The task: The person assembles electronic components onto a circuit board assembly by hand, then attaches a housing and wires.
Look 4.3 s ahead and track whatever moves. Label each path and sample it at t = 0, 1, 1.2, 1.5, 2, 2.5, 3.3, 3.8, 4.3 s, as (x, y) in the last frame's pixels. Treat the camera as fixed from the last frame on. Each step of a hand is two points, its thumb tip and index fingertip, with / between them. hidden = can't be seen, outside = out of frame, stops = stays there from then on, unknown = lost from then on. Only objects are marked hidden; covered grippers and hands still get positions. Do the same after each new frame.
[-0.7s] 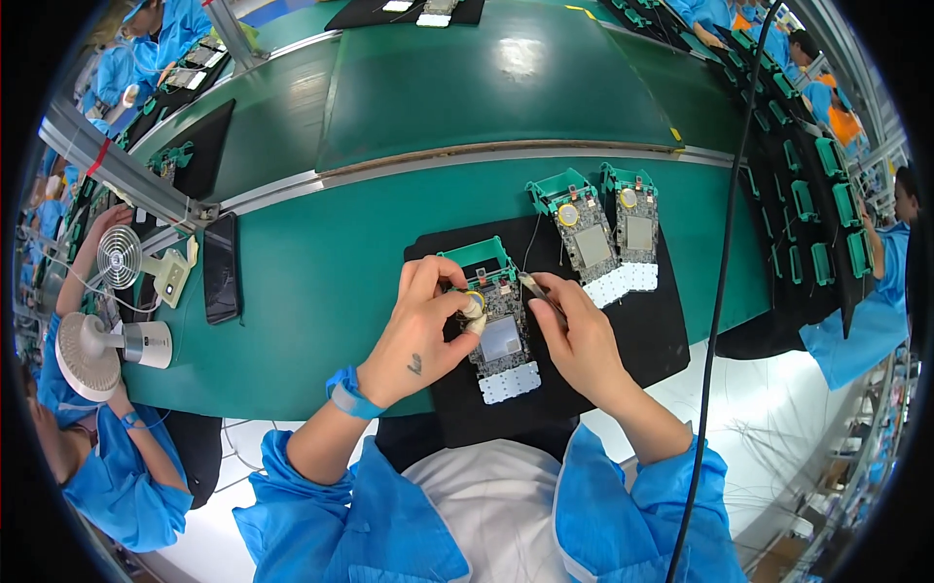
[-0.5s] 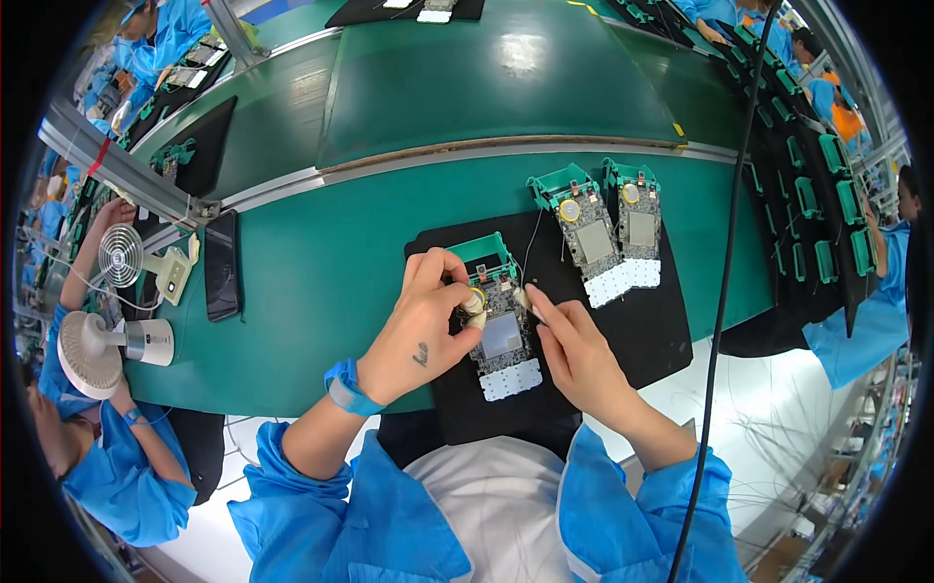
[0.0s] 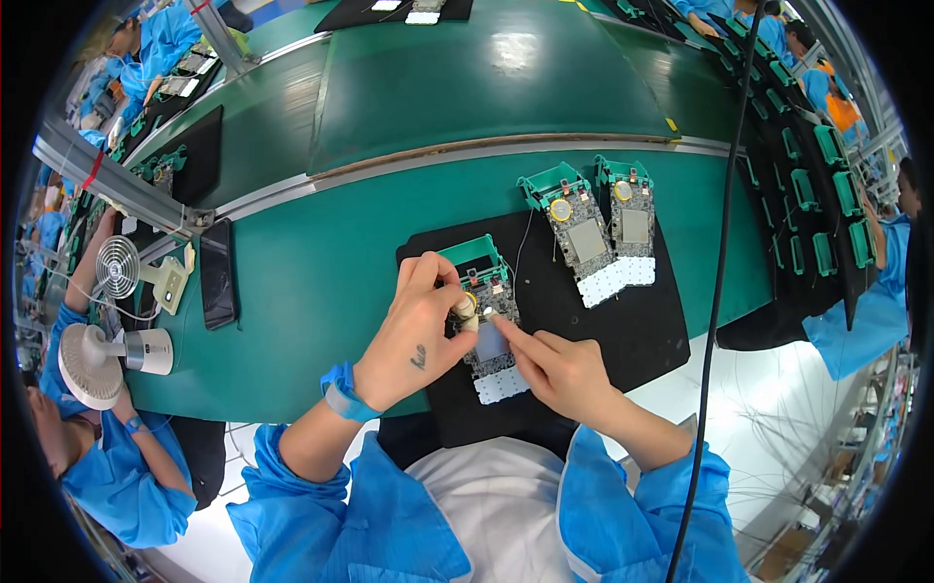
circuit board with green housing: (486, 322) (466, 318) (468, 309) stops
circuit board with green housing: (581, 233) (545, 246) (561, 288) (562, 326) (561, 327) (563, 326) (563, 326) (560, 326) (551, 315)
thin metal tool with white tip: (506, 328) (586, 229) (604, 263) (596, 309) (565, 318) (589, 314) (589, 327) (575, 335) (655, 211)
left hand: (463, 334)/(459, 311) (503, 313)/(506, 286) (514, 306)/(524, 275) (510, 344)/(535, 328) (533, 325)/(542, 293) (536, 334)/(538, 312) (535, 336)/(532, 316) (541, 339)/(535, 313) (560, 357)/(582, 324)
right hand: (523, 349)/(500, 316) (565, 245)/(567, 234) (581, 284)/(568, 278) (572, 329)/(568, 319) (568, 325)/(568, 307) (595, 333)/(587, 305) (595, 345)/(583, 316) (588, 357)/(569, 324) (641, 215)/(653, 208)

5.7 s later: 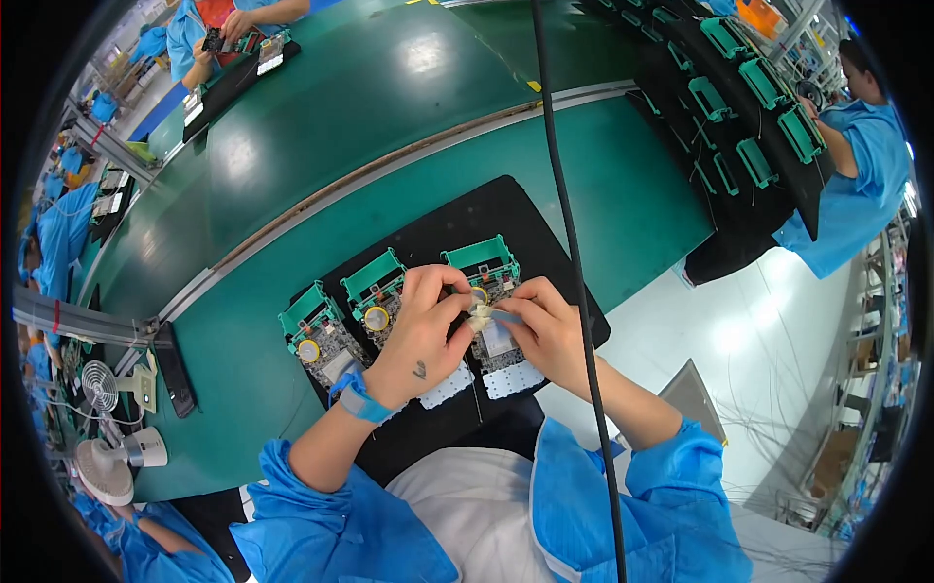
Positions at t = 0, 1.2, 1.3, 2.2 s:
circuit board with green housing: (328, 354) (328, 354) (328, 354) (249, 209)
circuit board with green housing: (403, 329) (403, 329) (403, 329) (289, 169)
circuit board with green housing: (496, 321) (495, 320) (491, 321) (347, 139)
thin metal tool with white tip: (504, 312) (525, 329) (521, 329) (503, 118)
black foam tray: (452, 324) (452, 324) (452, 324) (312, 182)
left hand: (470, 326)/(472, 306) (479, 338)/(471, 318) (478, 337)/(469, 313) (224, 212)/(239, 204)
right hand: (506, 321)/(502, 304) (539, 351)/(503, 324) (535, 348)/(499, 322) (501, 129)/(504, 133)

